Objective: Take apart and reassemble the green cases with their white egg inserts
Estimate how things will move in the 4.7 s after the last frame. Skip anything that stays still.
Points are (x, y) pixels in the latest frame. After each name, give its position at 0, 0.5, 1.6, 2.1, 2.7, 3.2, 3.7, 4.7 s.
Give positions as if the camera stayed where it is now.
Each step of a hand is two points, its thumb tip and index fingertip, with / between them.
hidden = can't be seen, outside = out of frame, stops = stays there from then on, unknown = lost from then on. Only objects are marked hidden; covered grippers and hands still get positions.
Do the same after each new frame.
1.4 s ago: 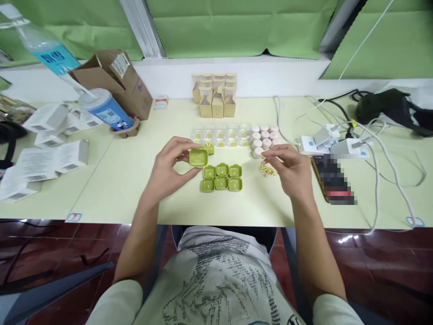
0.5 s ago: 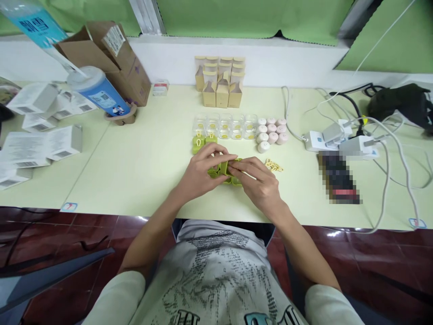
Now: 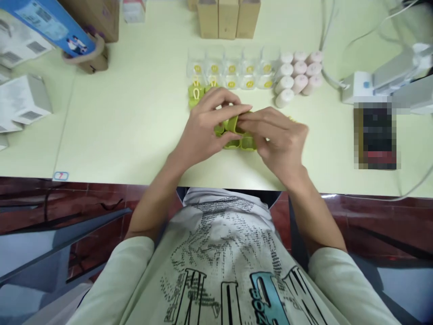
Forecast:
green plastic case lid: (232, 123) (234, 126) (235, 125) (252, 117) (251, 125) (245, 132) (242, 120) (218, 107)
small yellow loop: hidden hidden hidden hidden (242, 114) (236, 119) (238, 108) (218, 99)
left hand: (252, 137)/(255, 111) (253, 135)/(253, 114) (258, 133)/(252, 115) (260, 135)/(268, 101) (246, 106)/(235, 128) (242, 104)/(230, 126) (238, 94)/(233, 112) (194, 116)/(196, 106)
right hand: (245, 126)/(232, 130) (247, 124)/(233, 132) (251, 123)/(232, 132) (250, 117)/(248, 107) (239, 122)/(247, 113) (234, 133)/(244, 124) (234, 131)/(243, 111) (214, 113)/(220, 108)

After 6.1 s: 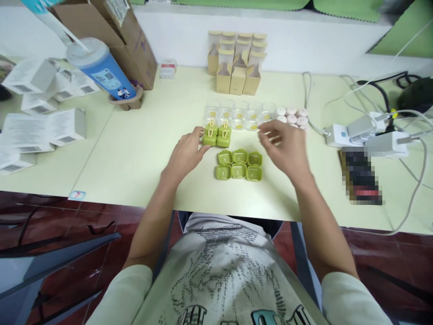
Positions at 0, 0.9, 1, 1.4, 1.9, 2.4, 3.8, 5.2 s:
green plastic case lid: (225, 158) (225, 158) (225, 158) (225, 158) (225, 160) (224, 160) (242, 162) (249, 162)
small yellow loop: hidden (294, 163) (294, 161) (304, 158) (300, 156) (287, 149) hidden hidden
left hand: (207, 146)/(207, 132) (210, 142)/(203, 119) (217, 147)/(215, 137) (224, 163)/(224, 166) (223, 168)/(222, 166) (213, 165)/(217, 165) (244, 171)/(245, 152) (255, 180)/(248, 153)
right hand: (260, 135)/(255, 131) (299, 168)/(291, 162) (303, 167)/(294, 159) (302, 163)/(299, 159) (298, 155)/(299, 156) (285, 150)/(281, 143) (248, 164)/(242, 171) (259, 165)/(244, 173)

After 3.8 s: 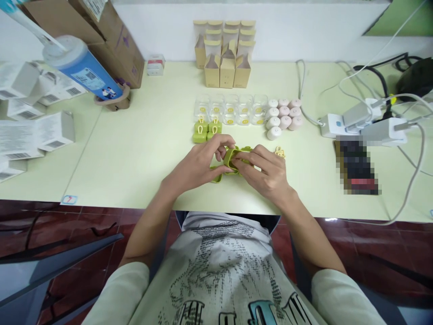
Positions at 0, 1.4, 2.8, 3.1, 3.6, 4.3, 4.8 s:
green plastic case lid: (230, 159) (235, 159) (246, 157) (251, 153) (251, 150) (258, 133) (235, 133)
left hand: (233, 168)/(233, 148) (243, 177)/(236, 150) (232, 154)/(240, 156) (227, 149)/(238, 151) (238, 153)/(234, 159) (188, 132)/(191, 130) (192, 138)/(195, 132)
right hand: (237, 160)/(232, 168) (247, 161)/(233, 170) (242, 156)/(247, 152) (246, 157)/(250, 153) (248, 147)/(241, 153) (252, 129)/(260, 128) (240, 137)/(234, 131)

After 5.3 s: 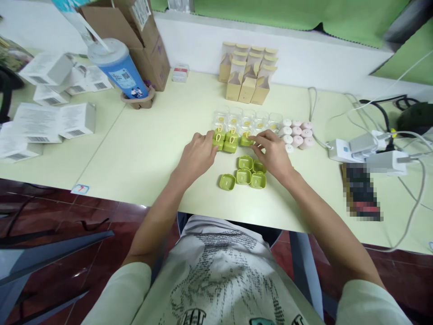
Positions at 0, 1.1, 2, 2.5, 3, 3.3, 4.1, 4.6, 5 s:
green plastic case lid: (227, 181) (227, 181) (248, 161) (257, 167) (257, 166) (255, 166) (264, 171) (274, 163) (272, 164)
small yellow loop: hidden hidden (289, 166) hidden hidden hidden hidden (265, 165) (264, 163)
left hand: (213, 147)/(214, 136) (214, 144)/(217, 133) (251, 170)/(255, 152) (257, 170)/(264, 161) (259, 170)/(264, 161) (263, 170)/(264, 160) (267, 180)/(285, 162) (261, 167)/(265, 167) (261, 164)/(257, 167)
right hand: (254, 145)/(245, 141) (274, 143)/(263, 140) (282, 170)/(276, 164) (260, 169)/(251, 170) (264, 168)/(252, 170) (260, 166)/(252, 170) (258, 171)/(263, 162) (267, 162)/(264, 152) (271, 157)/(261, 156)

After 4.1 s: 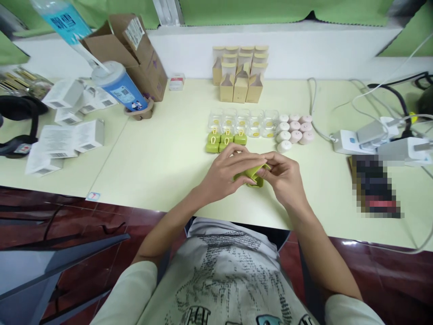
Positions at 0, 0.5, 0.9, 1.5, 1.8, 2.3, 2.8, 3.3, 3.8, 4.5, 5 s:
green plastic case lid: (254, 170) (264, 161) (262, 163) (271, 148) (267, 144) (253, 150) (242, 148) stops
small yellow loop: hidden (254, 165) (253, 163) (281, 142) (278, 141) (260, 143) (245, 143) (240, 142) stops
left hand: (259, 180)/(274, 160) (252, 166)/(256, 166) (251, 163)/(248, 167) (252, 168)/(249, 162) (257, 196)/(263, 175) (252, 198)/(259, 179) (207, 150)/(204, 143) (208, 154)/(207, 140) (210, 154)/(206, 133) (239, 175)/(241, 176) (236, 175)/(240, 177)
right hand: (248, 170)/(255, 161) (257, 161)/(256, 150) (259, 156)/(253, 155) (275, 149)/(281, 137) (266, 149)/(279, 138) (247, 146)/(257, 144) (246, 155)/(244, 137) (247, 154)/(244, 137) (247, 156)/(244, 136) (287, 171)/(290, 163) (296, 169)/(286, 161)

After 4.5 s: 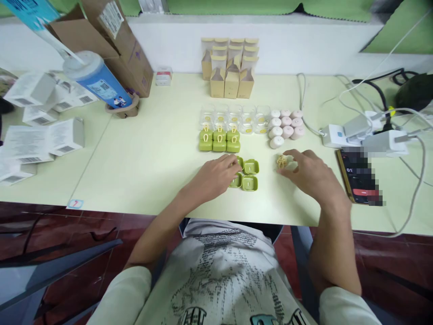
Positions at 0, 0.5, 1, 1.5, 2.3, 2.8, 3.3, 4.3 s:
green plastic case lid: (237, 163) (236, 167) (227, 168) (227, 163) (238, 169) (236, 166) (240, 158) (249, 166)
small yellow loop: hidden (284, 162) (261, 162) (249, 164) hidden hidden hidden hidden
left hand: (233, 173)/(235, 174) (230, 173)/(234, 175) (226, 171)/(231, 166) (223, 170)/(232, 159) (247, 179)/(248, 157) (248, 180)/(244, 150) (247, 171)/(241, 146) (251, 156)/(240, 162)
right hand: (280, 167)/(282, 158) (288, 164)/(279, 157) (257, 164)/(257, 161) (250, 166)/(248, 171) (245, 176)/(237, 181) (247, 173)/(238, 174) (258, 161)/(254, 158) (244, 167)/(247, 159)

